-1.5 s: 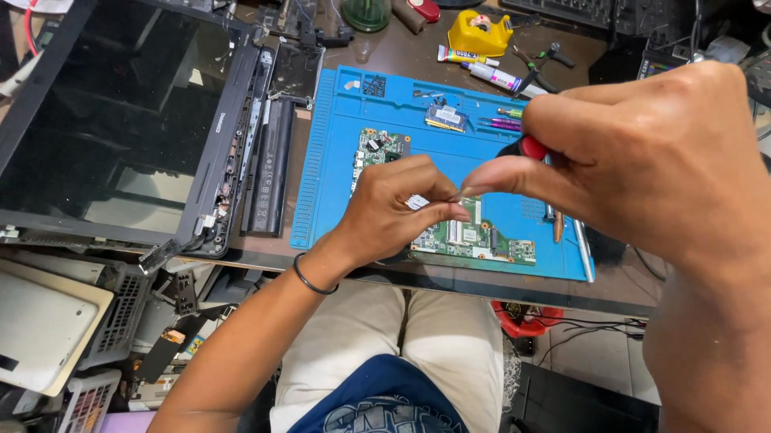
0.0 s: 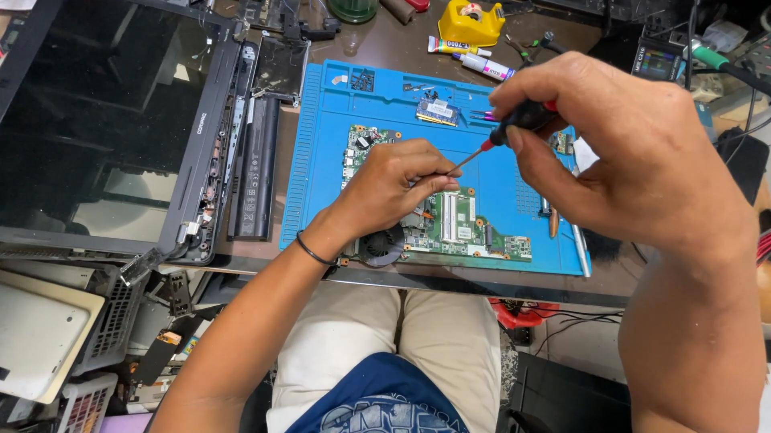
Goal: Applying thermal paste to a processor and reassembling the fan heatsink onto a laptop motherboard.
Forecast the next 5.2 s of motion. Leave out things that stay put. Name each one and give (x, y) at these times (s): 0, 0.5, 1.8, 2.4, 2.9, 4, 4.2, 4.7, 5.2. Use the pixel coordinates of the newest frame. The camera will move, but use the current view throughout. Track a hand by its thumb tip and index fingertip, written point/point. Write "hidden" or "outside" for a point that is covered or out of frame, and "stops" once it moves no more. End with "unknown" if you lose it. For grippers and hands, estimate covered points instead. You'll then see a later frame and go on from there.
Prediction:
screwdriver with red and black handle: (501, 135) (510, 129) (494, 153) (493, 117) (481, 113) (692, 248) (654, 244) (619, 204) (605, 158)
left hand: (456, 185)/(458, 177) (468, 188)/(461, 163) (478, 193)/(463, 168) (483, 166)/(463, 156) (397, 187)/(385, 180) (376, 201)/(378, 198) (376, 202)/(377, 198) (373, 199)/(378, 197) (375, 196)/(378, 197)
right hand: (517, 128)/(502, 108) (524, 117)/(527, 86) (493, 144)/(581, 126) (504, 104)/(524, 66) (500, 94)/(492, 44) (704, 284)/(704, 254) (659, 261)/(663, 242) (623, 221)/(621, 207) (586, 184)/(577, 169)

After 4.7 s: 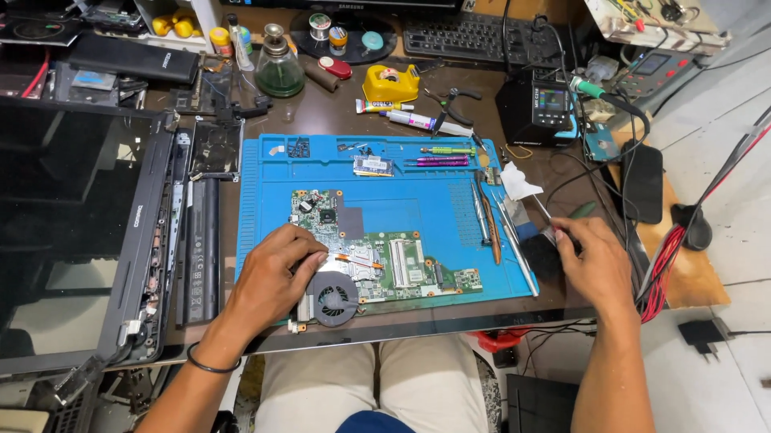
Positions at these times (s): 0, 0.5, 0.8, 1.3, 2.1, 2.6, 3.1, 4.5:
screwdriver with red and black handle: (551, 220) (528, 182) (554, 279) (554, 279) (554, 279) (554, 279) (554, 279) (525, 196)
paintbrush with green handle and black bristles: (548, 239) (548, 239) (548, 239) (567, 242) (629, 197) (554, 190) stops
right hand: (557, 235)/(553, 223) (518, 207)/(508, 195) (610, 233)/(578, 204) (623, 239)/(593, 225) (673, 227)/(681, 223) (572, 234)/(583, 208) (548, 254)/(566, 270) (524, 222)/(518, 206)

